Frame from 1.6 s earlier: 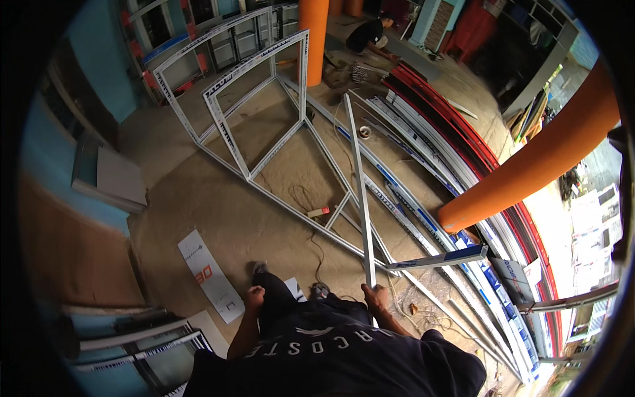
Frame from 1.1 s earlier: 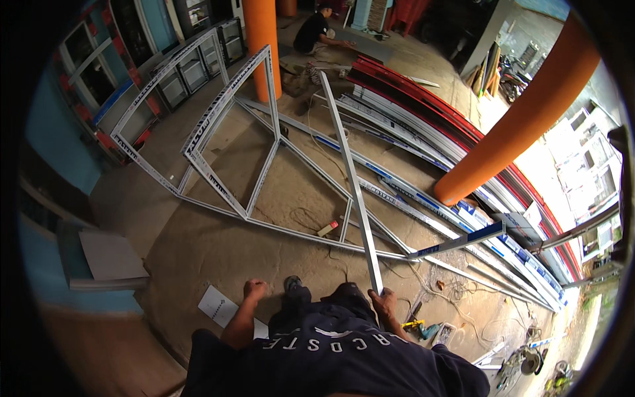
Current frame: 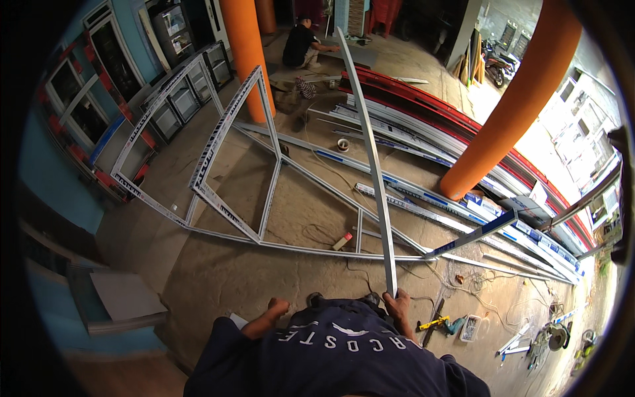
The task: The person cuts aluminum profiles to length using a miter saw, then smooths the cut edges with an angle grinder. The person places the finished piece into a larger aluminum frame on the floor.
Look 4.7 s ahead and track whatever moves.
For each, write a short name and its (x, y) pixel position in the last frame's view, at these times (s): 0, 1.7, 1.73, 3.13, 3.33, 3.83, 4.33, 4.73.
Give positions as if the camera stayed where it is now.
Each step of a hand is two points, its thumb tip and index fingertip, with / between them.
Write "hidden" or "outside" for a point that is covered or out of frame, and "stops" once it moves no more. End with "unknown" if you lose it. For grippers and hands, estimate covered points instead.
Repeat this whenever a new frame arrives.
long silver aluminum profile: (379, 184) (414, 190) (414, 190) (403, 196) (401, 199) (397, 204) (394, 208) (391, 210)
left hand: (288, 306)/(288, 308) (305, 307)/(302, 308) (305, 306)/(302, 308) (307, 308)/(302, 308) (305, 308)/(298, 310) (302, 308)/(292, 312) (297, 307)/(289, 310) (297, 307)/(289, 310)

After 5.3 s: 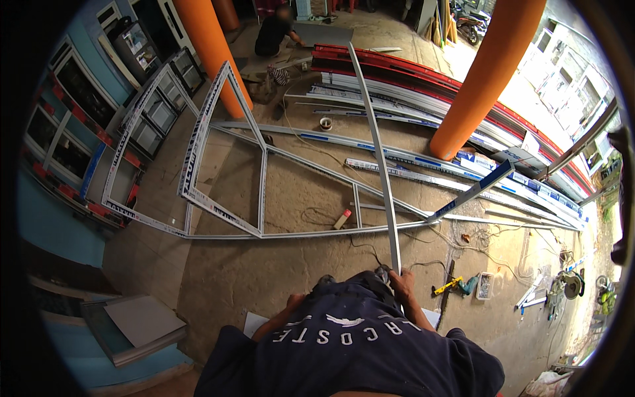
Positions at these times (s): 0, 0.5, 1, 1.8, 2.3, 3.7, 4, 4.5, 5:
long silver aluminum profile: (385, 179) (386, 179) (386, 179) (387, 178) (386, 178) (397, 180) stops

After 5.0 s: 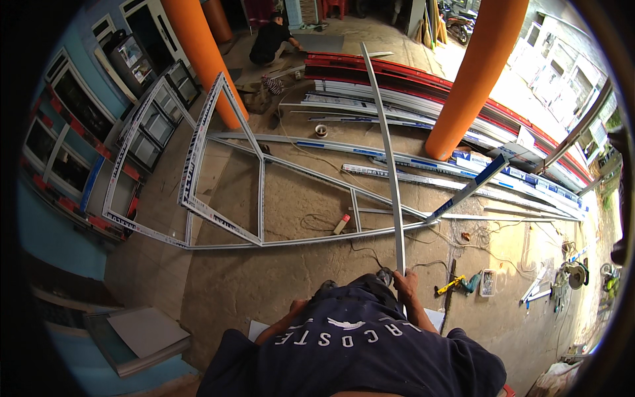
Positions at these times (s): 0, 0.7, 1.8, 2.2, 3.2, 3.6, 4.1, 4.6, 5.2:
long silver aluminum profile: (394, 182) (399, 184) (401, 188) (394, 243) (393, 251) (439, 270) (539, 298) (570, 293) (581, 292)
left hand: (314, 297)/(308, 302) (310, 298)/(307, 302) (373, 225)/(373, 222) (395, 202)/(395, 204) (321, 126)/(338, 123) (358, 117)/(374, 111) (551, 186)/(551, 165) (588, 210)/(587, 195) (591, 222)/(591, 226)
right hand: (395, 273)/(396, 278) (396, 274)/(398, 279) (405, 300)/(409, 300) (398, 307)/(407, 301) (418, 315)/(425, 306) (449, 319)/(456, 311) (519, 323)/(529, 324) (549, 328)/(554, 326) (559, 354)/(562, 351)

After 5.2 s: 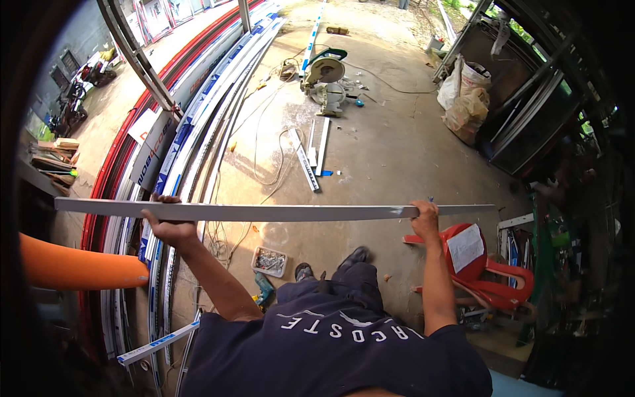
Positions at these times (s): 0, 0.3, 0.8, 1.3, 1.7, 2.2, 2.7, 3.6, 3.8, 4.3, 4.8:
long silver aluminum profile: (288, 213) (337, 165) (359, 113) (386, 82) (384, 89) (383, 100) (365, 109) (359, 112) (359, 112) (363, 113) (365, 109)
miter saw with teal handle: (325, 79) (325, 79) (325, 79) (325, 79) (325, 79) (325, 79) (323, 86) (324, 87) (322, 88) (336, 87) (338, 85)
left hand: (142, 212)/(154, 195) (195, 159)/(209, 145) (368, 100)/(368, 103) (392, 66)/(388, 69) (388, 75)/(385, 79) (383, 97)/(381, 100) (372, 107)/(371, 109) (368, 112)/(368, 114) (368, 112)/(368, 114) (376, 113)/(375, 117) (378, 109)/(378, 115)
right hand: (414, 211)/(412, 205) (439, 179)/(439, 172) (422, 141)/(420, 135) (435, 116)/(432, 113) (430, 111)/(426, 112) (392, 100)/(391, 101) (349, 101)/(348, 99) (350, 108)/(351, 107) (350, 115)/(350, 113) (341, 85)/(339, 79) (329, 64)/(332, 62)

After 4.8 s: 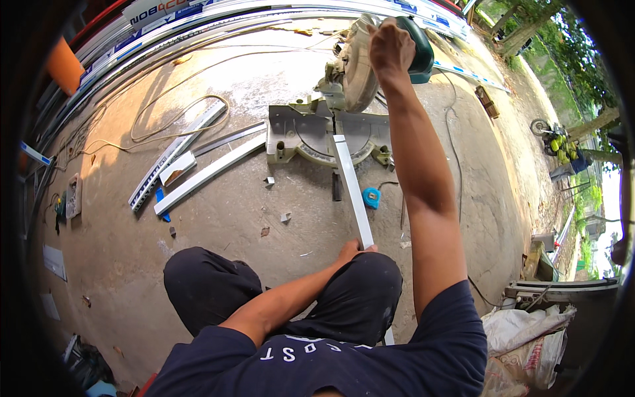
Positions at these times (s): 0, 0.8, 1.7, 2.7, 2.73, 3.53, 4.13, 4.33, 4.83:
miter saw with teal handle: (339, 99) (344, 99) (346, 104) (350, 104) (350, 104) (348, 110) stops
left hand: (375, 244)/(367, 248) (366, 231)/(371, 244) (379, 232)/(374, 246) (372, 221)/(374, 236) (372, 221)/(373, 235) (371, 220)/(369, 234) (367, 220)/(365, 235) stops
right hand: (363, 28)/(382, 34) (378, 47)/(405, 36) (386, 55)/(420, 54) (374, 53)/(400, 34) (375, 52)/(401, 35) (384, 64)/(414, 28) (380, 80)/(422, 42) stops

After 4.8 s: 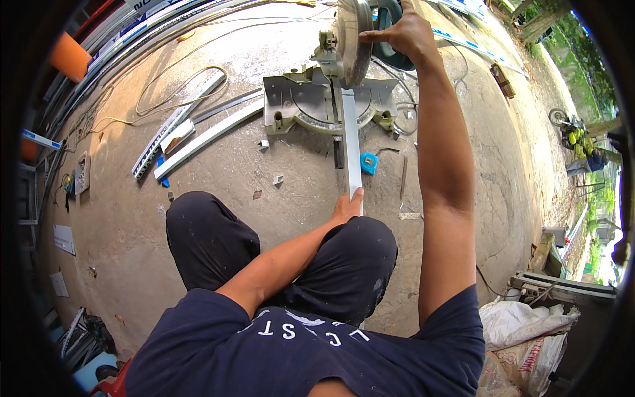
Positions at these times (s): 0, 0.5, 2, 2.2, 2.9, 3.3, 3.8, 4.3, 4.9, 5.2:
long silver aluminum profile: (354, 171) (354, 171) (354, 171) (354, 171) (354, 171) (353, 172) (337, 174) (339, 179) stops
left hand: (360, 187)/(358, 202) (360, 187)/(358, 203) (359, 186)/(359, 202) (359, 185)/(359, 201) (359, 185)/(358, 201) (359, 186)/(360, 201) (332, 187)/(346, 199) (330, 187)/(345, 209) (327, 184)/(342, 200) (329, 184)/(346, 200)
right hand: (364, 40)/(412, 4) (364, 42)/(414, 5) (362, 50)/(415, 14) (362, 51)/(415, 13) (362, 51)/(414, 15) (362, 50)/(413, 14) (361, 26)/(402, 2) (361, 37)/(405, 6) (365, 48)/(407, 15) (363, 51)/(413, 17)

